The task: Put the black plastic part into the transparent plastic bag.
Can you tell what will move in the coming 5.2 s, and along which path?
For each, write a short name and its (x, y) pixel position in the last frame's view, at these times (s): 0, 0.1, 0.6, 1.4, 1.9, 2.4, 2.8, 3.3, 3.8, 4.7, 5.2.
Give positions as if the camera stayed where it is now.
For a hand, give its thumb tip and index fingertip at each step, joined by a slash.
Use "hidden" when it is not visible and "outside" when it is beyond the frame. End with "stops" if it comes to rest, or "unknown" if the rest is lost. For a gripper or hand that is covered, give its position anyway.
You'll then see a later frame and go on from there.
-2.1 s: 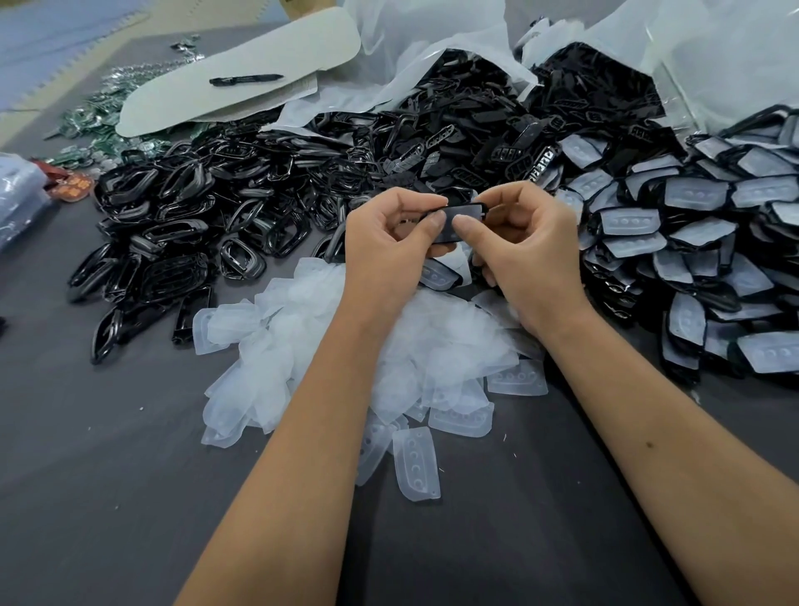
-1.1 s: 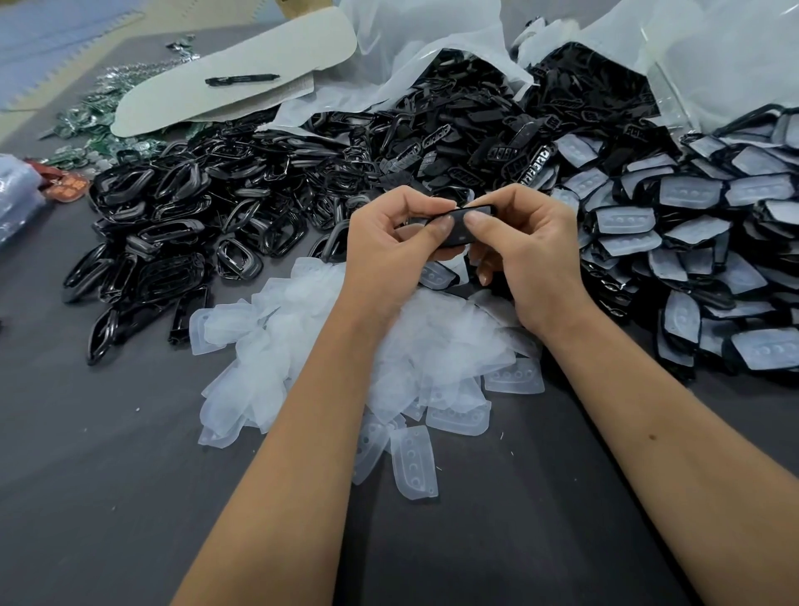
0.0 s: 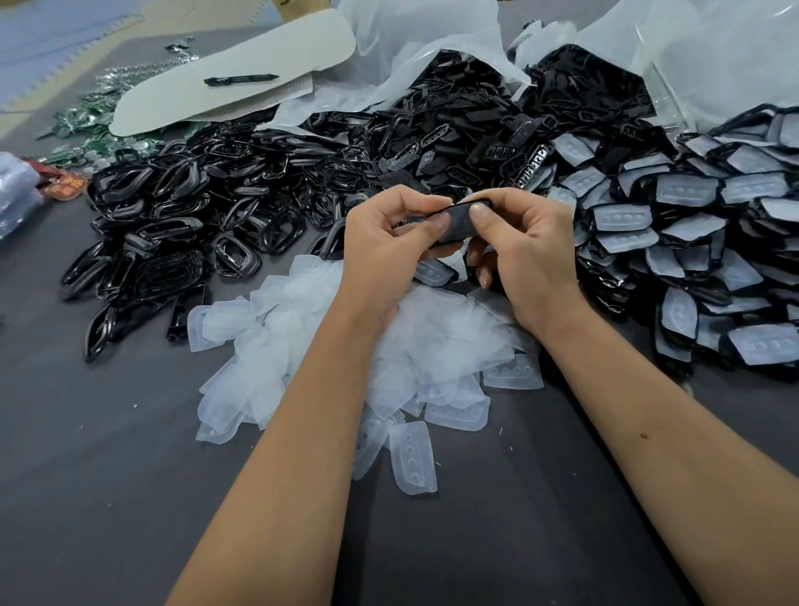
black key fob shell with translucent cover: (458, 221) (454, 222) (450, 224) (452, 223) (453, 228) (450, 225) (425, 216) (436, 202) (435, 202) (437, 201) (440, 207)
left hand: (442, 228)/(443, 216) (440, 226)/(443, 213) (444, 228)/(441, 212) (435, 223)/(439, 209) (441, 232)/(443, 215) (437, 227)/(440, 212) (412, 215)/(420, 209) (419, 200)/(430, 208) (417, 197)/(432, 208) (419, 190)/(436, 215) (423, 196)/(442, 220)
right hand: (473, 209)/(459, 212) (470, 209)/(461, 215) (468, 212)/(460, 217) (470, 214)/(461, 211) (475, 215)/(462, 219) (473, 213)/(458, 208) (437, 220)/(438, 206) (458, 213)/(439, 201) (451, 226)/(462, 191) (452, 222)/(459, 189) (455, 219)/(461, 187)

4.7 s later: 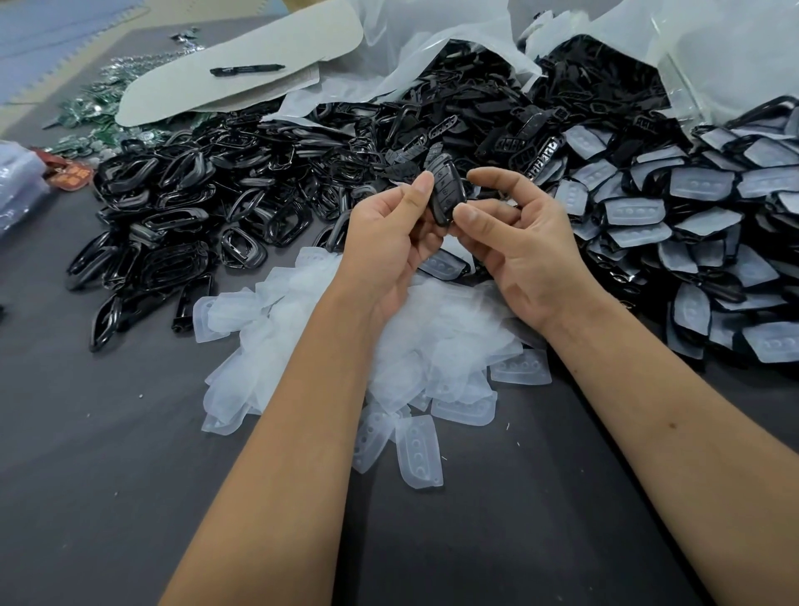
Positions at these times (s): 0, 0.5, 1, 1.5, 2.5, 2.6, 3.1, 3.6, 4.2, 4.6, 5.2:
black key fob shell with translucent cover: (446, 192) (448, 199) (466, 181) (467, 182) (544, 152) (630, 144) (650, 161) (668, 177) stops
glossy black key fob frame: hidden hidden hidden hidden hidden hidden hidden hidden (273, 185) (399, 200) (413, 186)
left hand: (427, 182)/(444, 207) (431, 187)/(450, 213) (442, 198)/(452, 199) (435, 196)/(453, 191) (502, 176)/(512, 151) (548, 181)/(563, 136) (560, 209)/(593, 190) (332, 223)/(346, 207) (303, 185)/(276, 223) (376, 171)/(378, 180) (407, 209)/(398, 180)
right hand: (461, 214)/(469, 180) (464, 211)/(470, 179) (470, 198)/(477, 175) (470, 202)/(469, 185) (564, 165)/(565, 148) (629, 148)/(623, 130) (699, 154)/(646, 147) (428, 231)/(405, 229) (355, 288)/(351, 263) (478, 194)/(462, 188) (466, 170)/(427, 155)

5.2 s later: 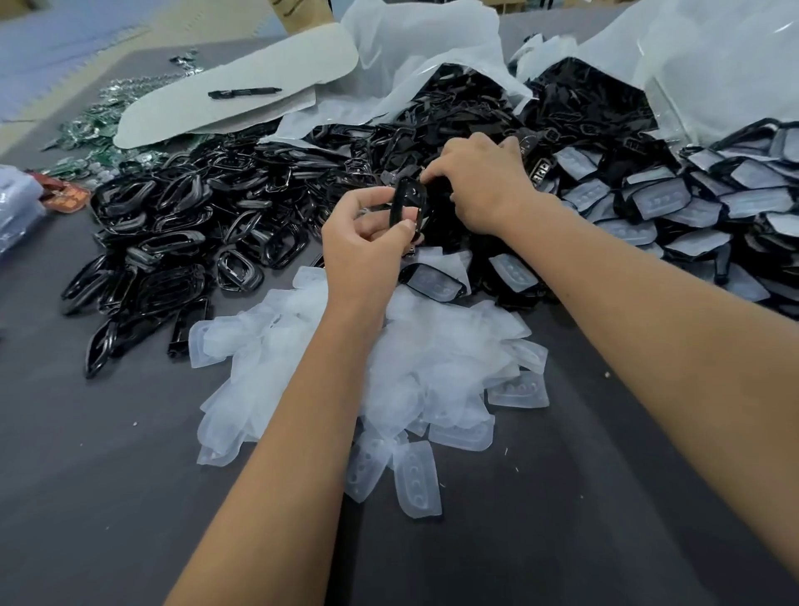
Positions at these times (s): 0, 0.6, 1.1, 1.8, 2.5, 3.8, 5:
glossy black key fob frame: (408, 209) (405, 202) (433, 224) (444, 224) (443, 232) (403, 196) (431, 230)
flat black plastic insert: hidden (455, 184) (453, 220) (452, 222) (448, 230) (407, 196) (433, 230)
left hand: (403, 231)/(394, 202) (401, 225)/(406, 189) (419, 240)/(432, 213) (418, 239)/(433, 215) (436, 240)/(437, 221) (395, 215)/(391, 189) (423, 239)/(426, 222)
right hand: (461, 191)/(422, 175) (469, 189)/(462, 184) (466, 237)/(474, 222) (482, 223)/(473, 220) (467, 229)/(465, 225) (387, 333)/(398, 319) (480, 217)/(474, 221)

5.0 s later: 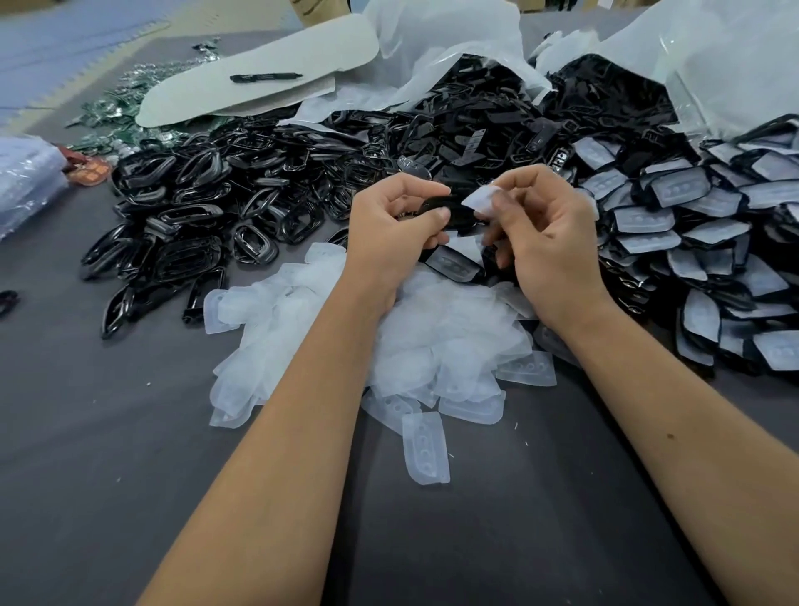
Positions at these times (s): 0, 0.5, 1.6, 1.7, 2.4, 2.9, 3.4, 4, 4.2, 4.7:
glossy black key fob frame: (447, 210) (456, 209) (472, 216) (473, 216) (472, 219) (476, 213) (475, 217) stops
translucent plastic cover: (482, 200) (490, 206) (480, 214) (478, 215) (475, 217) (479, 212) (476, 217) stops
left hand: (439, 219)/(442, 202) (439, 219)/(452, 199) (461, 223)/(466, 203) (463, 224)/(467, 204) (464, 219)/(467, 208) (464, 217)/(465, 208) (461, 221)/(464, 210) (461, 221)/(457, 209) (461, 225)/(459, 214) (465, 221)/(461, 205)
right hand: (497, 197)/(491, 200) (500, 203)/(501, 181) (498, 192)/(509, 197) (495, 194)/(508, 199) (487, 201)/(507, 202) (477, 210)/(489, 204) (496, 206)/(486, 208) (482, 204)/(480, 202) (486, 210)/(482, 206) (499, 201)/(489, 208)

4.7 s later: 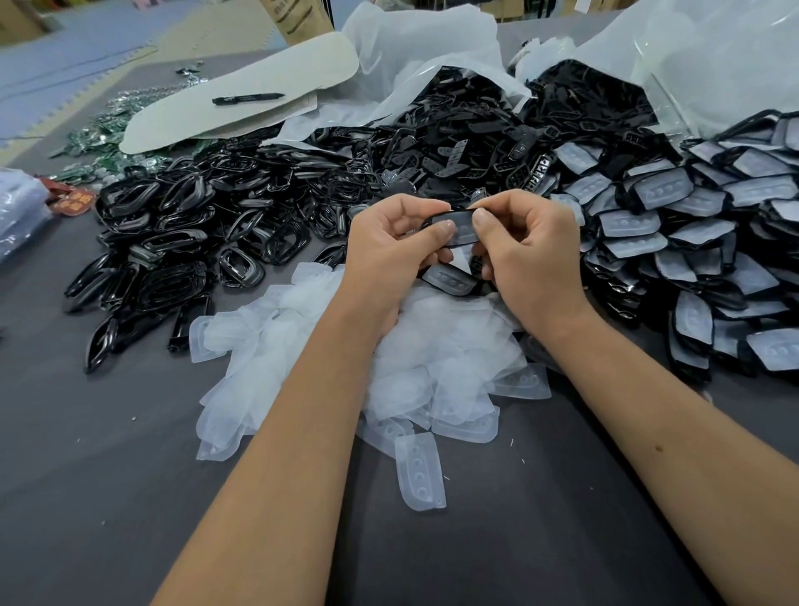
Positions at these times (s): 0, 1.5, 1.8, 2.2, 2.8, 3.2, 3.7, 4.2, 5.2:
glossy black key fob frame: (453, 229) (440, 204) (447, 203) (444, 206) (444, 227) (454, 223) stops
left hand: (450, 234)/(445, 218) (426, 210)/(433, 209) (438, 218)/(438, 206) (434, 219)/(437, 208) (429, 198)/(445, 220) (450, 232)/(448, 212) (452, 226)/(450, 215) (449, 232)/(453, 222) (448, 223)/(451, 214)
right hand: (482, 212)/(473, 220) (458, 231)/(457, 209) (458, 234)/(463, 209) (462, 230)/(465, 207) (482, 224)/(466, 217) (483, 213)/(468, 210) (468, 220)/(467, 223) (485, 218)/(467, 228) (483, 213)/(456, 210)

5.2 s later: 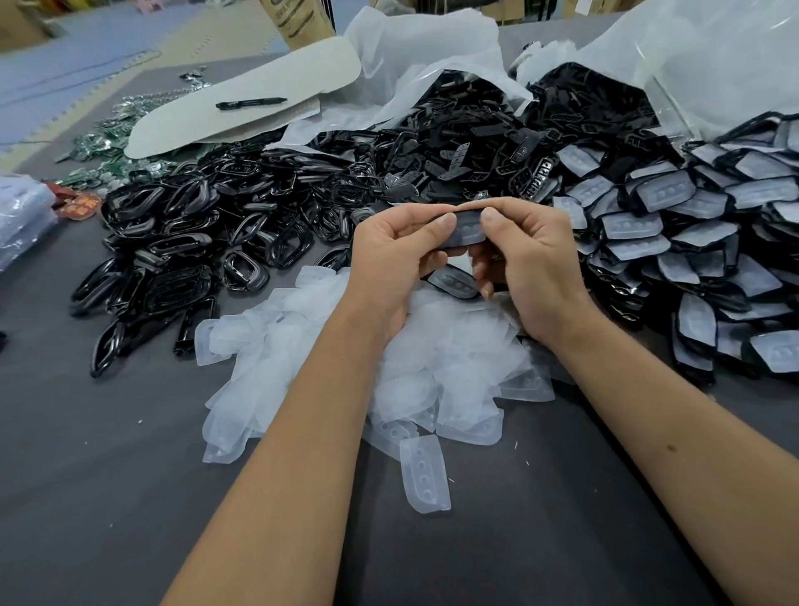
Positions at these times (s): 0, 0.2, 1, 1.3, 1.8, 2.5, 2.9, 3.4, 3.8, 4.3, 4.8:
glossy black key fob frame: (463, 229) (449, 228) (449, 201) (450, 204) (454, 219) (460, 217) (511, 179) (709, 156) (684, 175) (654, 199) (654, 199)
flat black plastic insert: hidden hidden (449, 201) (450, 204) (455, 220) (461, 218) hidden hidden hidden hidden hidden
translucent plastic cover: (463, 229) (449, 228) hidden hidden hidden hidden hidden hidden hidden (656, 198) (656, 198)
left hand: (451, 226)/(454, 217) (438, 227)/(444, 219) (434, 216)/(445, 215) (432, 213)/(446, 214) (441, 222)/(453, 226) (442, 219)/(456, 217) (480, 197)/(496, 169) (645, 195)/(669, 133) (468, 204)/(479, 183) (387, 228)/(396, 218) (370, 191)/(380, 189)
right hand: (486, 216)/(459, 213) (470, 217)/(460, 198) (477, 221)/(465, 201) (466, 232)/(477, 184) (477, 222)/(481, 191) (475, 227)/(487, 189) (539, 192)/(525, 176) (744, 156)/(707, 147) (565, 166)/(540, 164) (493, 205)/(474, 201) (477, 199)/(469, 195)

